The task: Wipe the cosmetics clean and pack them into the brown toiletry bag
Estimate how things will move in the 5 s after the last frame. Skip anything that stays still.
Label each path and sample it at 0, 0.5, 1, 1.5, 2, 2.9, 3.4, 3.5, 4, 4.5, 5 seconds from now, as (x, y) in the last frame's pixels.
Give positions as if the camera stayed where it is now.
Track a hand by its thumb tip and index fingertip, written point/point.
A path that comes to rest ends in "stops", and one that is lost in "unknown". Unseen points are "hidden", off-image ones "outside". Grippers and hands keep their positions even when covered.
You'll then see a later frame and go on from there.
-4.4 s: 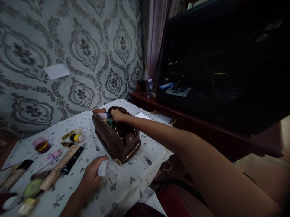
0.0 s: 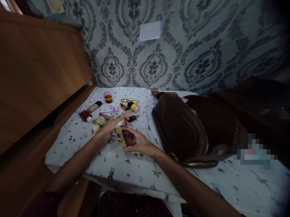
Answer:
white wipe: (120, 124) (120, 123) (121, 124) (127, 130) (123, 125) (132, 133) (125, 122) (124, 122) (128, 127) (136, 138) (128, 123)
square gold compact with glitter lid: (126, 137) (127, 129) (129, 131) (132, 136) (129, 132) (133, 132) (133, 128) (133, 128) (140, 123) (137, 125) (134, 125)
left hand: (127, 114)/(128, 119) (126, 118)/(132, 117) (127, 120)/(133, 117) (132, 129)/(139, 124) (128, 122)/(131, 120) (132, 132)/(138, 131) (124, 125)/(130, 119) (123, 125)/(129, 118) (128, 128)/(133, 122) (131, 135)/(142, 132) (125, 125)/(131, 119)
right hand: (124, 152)/(120, 129) (126, 133)/(126, 120) (125, 140)/(127, 122) (126, 141)/(127, 126) (128, 134)/(122, 133) (138, 120)/(128, 126) (136, 122)/(130, 122) (138, 122)/(131, 121) (146, 119)/(139, 115) (141, 120)/(134, 120) (139, 120)/(133, 119)

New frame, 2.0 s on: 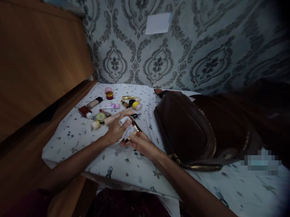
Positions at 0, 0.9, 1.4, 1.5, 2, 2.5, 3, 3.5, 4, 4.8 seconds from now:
white wipe: (124, 123) (133, 131) (125, 120) (125, 120) (129, 125) (137, 137) (128, 121) (128, 120) (122, 119) (126, 119)
square gold compact with glitter lid: (130, 130) (133, 131) (134, 126) (134, 126) (141, 122) (137, 123) (135, 123) (132, 127) (134, 129) (136, 127)
left hand: (129, 119)/(132, 118) (133, 131)/(140, 129) (124, 122)/(131, 116) (123, 122)/(130, 116) (128, 126)/(134, 120) (132, 133)/(144, 130) (125, 122)/(132, 117) (126, 122)/(133, 115) (126, 116)/(126, 117) (129, 121)/(133, 118)
right hand: (129, 132)/(123, 131) (140, 118)/(129, 124) (138, 120)/(131, 120) (139, 120)/(133, 119) (147, 118)/(141, 113) (143, 118)/(135, 118) (140, 118)/(134, 117) (135, 121)/(131, 118) (136, 123)/(132, 122) (140, 121)/(138, 119)

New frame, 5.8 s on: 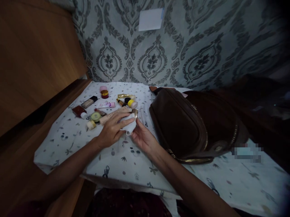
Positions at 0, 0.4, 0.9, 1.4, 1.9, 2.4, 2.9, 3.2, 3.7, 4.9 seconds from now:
white wipe: (130, 125) (129, 128) (122, 118) (132, 130) (121, 116) (123, 118) (128, 122) (163, 152) (134, 122) (130, 130)
square gold compact with glitter lid: (133, 117) (132, 124) (131, 123) (136, 119) (130, 121) (126, 122) (172, 142) (226, 150) (248, 112) hidden
left hand: (127, 128)/(135, 119) (125, 129)/(136, 119) (121, 119)/(126, 111) (129, 132)/(138, 122) (121, 117)/(124, 114) unknown
right hand: (133, 117)/(133, 115) (133, 116)/(128, 119) (137, 114)/(128, 118) (143, 113)/(132, 114) (137, 115)/(127, 117) (131, 120)/(127, 123) (172, 163)/(175, 117) (237, 176)/(239, 138) (267, 114)/(259, 113) (198, 114)/(193, 106)

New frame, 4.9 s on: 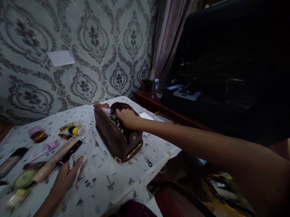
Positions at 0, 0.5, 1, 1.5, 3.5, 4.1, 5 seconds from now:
white wipe: (76, 165) (76, 166) (76, 166) (76, 166) (78, 162) (71, 163) (23, 153)
left hand: (84, 157)/(80, 170) (84, 158)/(80, 170) (84, 158)/(79, 171) (85, 158)/(79, 171) (83, 158)/(83, 165) (76, 160)/(78, 158) (26, 158)/(20, 154)
right hand: (122, 119)/(119, 114) (123, 121)/(121, 121) (124, 132)/(122, 130) (126, 128)/(124, 126) unknown

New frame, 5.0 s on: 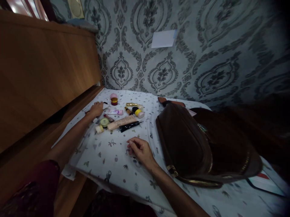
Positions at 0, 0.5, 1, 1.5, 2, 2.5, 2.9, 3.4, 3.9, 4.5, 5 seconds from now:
white wipe: (105, 106) (97, 101) (92, 110) (88, 114) (90, 113) (120, 124) (121, 129) (125, 131) (117, 135) (129, 146) (114, 141)
red-brown tube with white cap: (92, 117) (92, 117) (92, 117) (92, 123) (97, 125) (126, 138) (127, 138) (128, 140) (128, 139) (132, 140) (126, 139)
left hand: (105, 109)/(103, 106) (100, 101)/(100, 104) (96, 112)/(95, 111) (92, 115)/(90, 118) (94, 113)/(93, 117) (125, 124)/(122, 128) (119, 125)/(122, 130) (121, 129)/(124, 132) (114, 136)/(120, 130) (124, 144)/(133, 136) (109, 141)/(118, 135)
right hand: (128, 141)/(128, 147) (129, 141)/(128, 146) (128, 141)/(127, 146) (127, 143)/(127, 147) (122, 148)/(122, 144) (129, 143)/(131, 137) (131, 139)/(133, 138) (129, 142)/(132, 140) (132, 139)/(134, 138) (131, 140)/(135, 141) (132, 139)/(133, 138)

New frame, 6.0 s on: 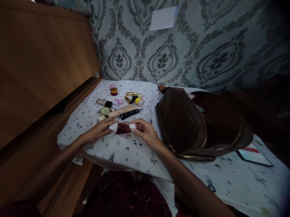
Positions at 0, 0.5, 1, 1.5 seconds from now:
white wipe: (114, 127) (118, 132) (123, 133) (121, 132)
left hand: (113, 129)/(120, 122) (114, 132)/(125, 124) (122, 136)/(128, 124) (120, 133)/(126, 125)

